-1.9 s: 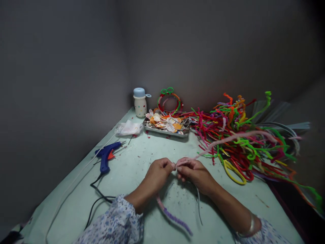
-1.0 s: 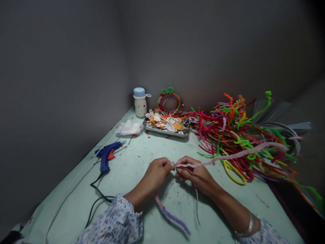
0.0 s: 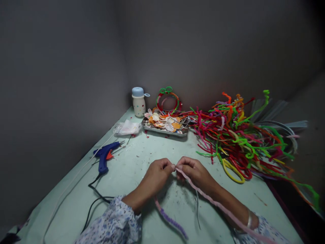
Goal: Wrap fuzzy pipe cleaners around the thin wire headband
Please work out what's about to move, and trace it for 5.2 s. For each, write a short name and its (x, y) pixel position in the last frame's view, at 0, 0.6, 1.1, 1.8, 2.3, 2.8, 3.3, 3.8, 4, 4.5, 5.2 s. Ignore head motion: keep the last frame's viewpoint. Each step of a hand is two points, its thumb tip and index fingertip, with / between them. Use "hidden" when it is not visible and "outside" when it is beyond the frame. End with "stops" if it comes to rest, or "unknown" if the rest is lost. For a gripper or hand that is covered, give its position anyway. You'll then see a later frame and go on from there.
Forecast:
wire headband partly wrapped in purple, pink and blue: (174, 168) (174, 169) (173, 168) (173, 167) (172, 167) (172, 167) (173, 165) (170, 163) (170, 163) (170, 162) (175, 156)
long pale pink pipe cleaner: (218, 205) (183, 205) (180, 206) (180, 206) (182, 206) (182, 206) (183, 205) (182, 205) (183, 204) (185, 204) (190, 208)
left hand: (175, 166)/(173, 173) (174, 166)/(172, 174) (173, 165)/(171, 173) (173, 165)/(171, 172) (173, 165)/(171, 172) (173, 164)/(171, 172) (172, 162)/(172, 167) (172, 165)/(172, 164) (172, 164)/(171, 164) (173, 163)/(170, 165) (181, 148)/(179, 160)
right hand: (178, 166)/(178, 170) (176, 169)/(178, 170) (175, 169)/(175, 168) (176, 169)/(174, 168) (177, 169)/(175, 169) (178, 169)/(175, 168) (176, 165)/(178, 166) (178, 165)/(178, 168) (178, 164)/(178, 168) (178, 163)/(178, 167) (185, 156)/(182, 158)

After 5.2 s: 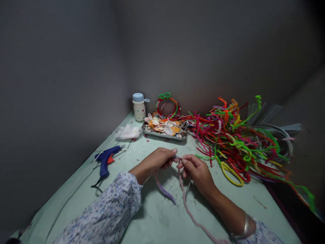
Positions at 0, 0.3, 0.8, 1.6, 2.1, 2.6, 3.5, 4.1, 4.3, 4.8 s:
wire headband partly wrapped in purple, pink and blue: (174, 159) (175, 157) (175, 156) (177, 162) (177, 157) (176, 157) (180, 155) stops
long pale pink pipe cleaner: (188, 209) (193, 202) (200, 192) (198, 188) (198, 182) (195, 176) (198, 178) (184, 145) (182, 144) (199, 136)
left hand: (180, 151)/(178, 163) (180, 152)/(180, 160) (179, 153)/(180, 158) (181, 160)/(179, 164) (179, 155)/(177, 160) (179, 155)/(175, 160) (183, 153)/(183, 158) (178, 151)/(179, 153) (178, 151)/(180, 154) (180, 154)/(180, 157)
right hand: (183, 159)/(181, 161) (185, 157)/(183, 158) (191, 153)/(184, 153) (184, 157)/(182, 154) (182, 153)/(181, 152) (181, 150)/(179, 149) (188, 150)/(187, 149) (185, 152)/(181, 150) (188, 149)/(182, 145) (183, 153)/(179, 152)

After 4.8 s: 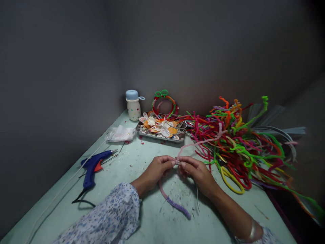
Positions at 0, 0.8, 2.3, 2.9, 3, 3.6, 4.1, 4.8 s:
wire headband partly wrapped in purple, pink and blue: (175, 162) (175, 164) (173, 160) (166, 160) (162, 155) (169, 163) (178, 172) (179, 172)
long pale pink pipe cleaner: (200, 142) (199, 143) (196, 143) (195, 148) (195, 148) (184, 161) (171, 168) (192, 154)
left hand: (177, 163)/(178, 166) (176, 165)/(178, 165) (167, 157)/(174, 157) (177, 164)/(178, 164) (175, 160)/(176, 162) (175, 163)/(174, 164) (172, 169)/(172, 169) (168, 167)/(172, 168)
right hand: (182, 162)/(177, 159) (180, 164)/(178, 163) (186, 161)/(183, 158) (180, 166)/(177, 160) (178, 167)/(176, 161) (187, 170)/(189, 159) (179, 173)/(177, 170) (183, 164)/(180, 164)

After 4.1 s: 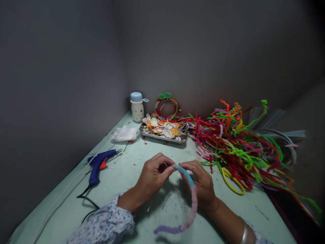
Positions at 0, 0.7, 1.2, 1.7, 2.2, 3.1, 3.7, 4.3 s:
wire headband partly wrapped in purple, pink and blue: (181, 170) (181, 169) (181, 181) (181, 188) (184, 169) (158, 150) (175, 157) (185, 168)
long pale pink pipe cleaner: (174, 166) (194, 153) (194, 158) (185, 158) (188, 149) (184, 149) (177, 137) (182, 140)
left hand: (175, 167)/(175, 167) (171, 164)/(175, 166) (166, 164)/(175, 163) (178, 173)/(182, 172) (176, 169)/(179, 158) (152, 143)/(154, 143) (169, 149)/(173, 150) (178, 161)/(182, 161)
right hand: (182, 171)/(179, 168) (186, 162)/(182, 162) (182, 183)/(175, 180) (180, 190)/(173, 187) (182, 164)/(179, 167) unknown

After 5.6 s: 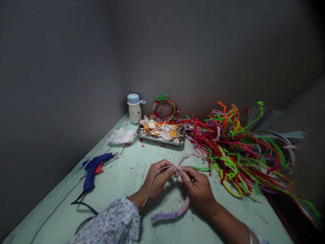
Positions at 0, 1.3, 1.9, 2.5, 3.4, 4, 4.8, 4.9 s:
wire headband partly wrapped in purple, pink and blue: (181, 173) (177, 157) (176, 157) (176, 157) (175, 154) (160, 137) (171, 146) (173, 148)
long pale pink pipe cleaner: (187, 156) (177, 169) (176, 176) (177, 177) (175, 173) (167, 159) (207, 190) (207, 194)
left hand: (177, 169)/(177, 171) (166, 159)/(170, 163) (165, 160)/(166, 164) (166, 161)/(170, 164) (164, 159)/(167, 165) (151, 149)/(152, 150) (163, 158)/(166, 158) (165, 160)/(169, 161)
right hand: (181, 172)/(177, 173) (182, 165)/(178, 167) (188, 165)/(181, 167) (190, 162)/(184, 164) (189, 161)/(182, 163) (181, 168)/(178, 166) (179, 174)/(178, 167) (179, 174)/(178, 166)

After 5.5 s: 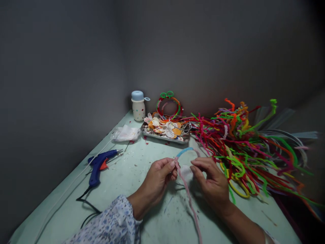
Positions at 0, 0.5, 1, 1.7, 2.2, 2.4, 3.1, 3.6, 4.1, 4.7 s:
wire headband partly wrapped in purple, pink and blue: (184, 151) (182, 155) (182, 154) (181, 153) (181, 153) (181, 153) (181, 153) (181, 154) (181, 154) (190, 147)
long pale pink pipe cleaner: (190, 202) (188, 201) (186, 197) (187, 197) (184, 197) (178, 197) (125, 190) (149, 150) (148, 150) (158, 143)
left hand: (177, 161)/(180, 167) (178, 162)/(182, 168) (177, 163)/(180, 165) (176, 159)/(175, 159) (175, 159)/(174, 158) (177, 158)/(174, 159) (177, 157)/(177, 159) (177, 157)/(175, 161) (177, 157)/(178, 160) (182, 150)/(183, 153)
right hand: (194, 167)/(192, 163) (188, 154)/(182, 151) (187, 154)/(183, 150) (187, 154)/(183, 149) (187, 153)/(183, 150) (187, 154)/(183, 150) (187, 154)/(183, 150) (187, 154)/(183, 151) (187, 155)/(184, 151) (198, 149)/(193, 152)

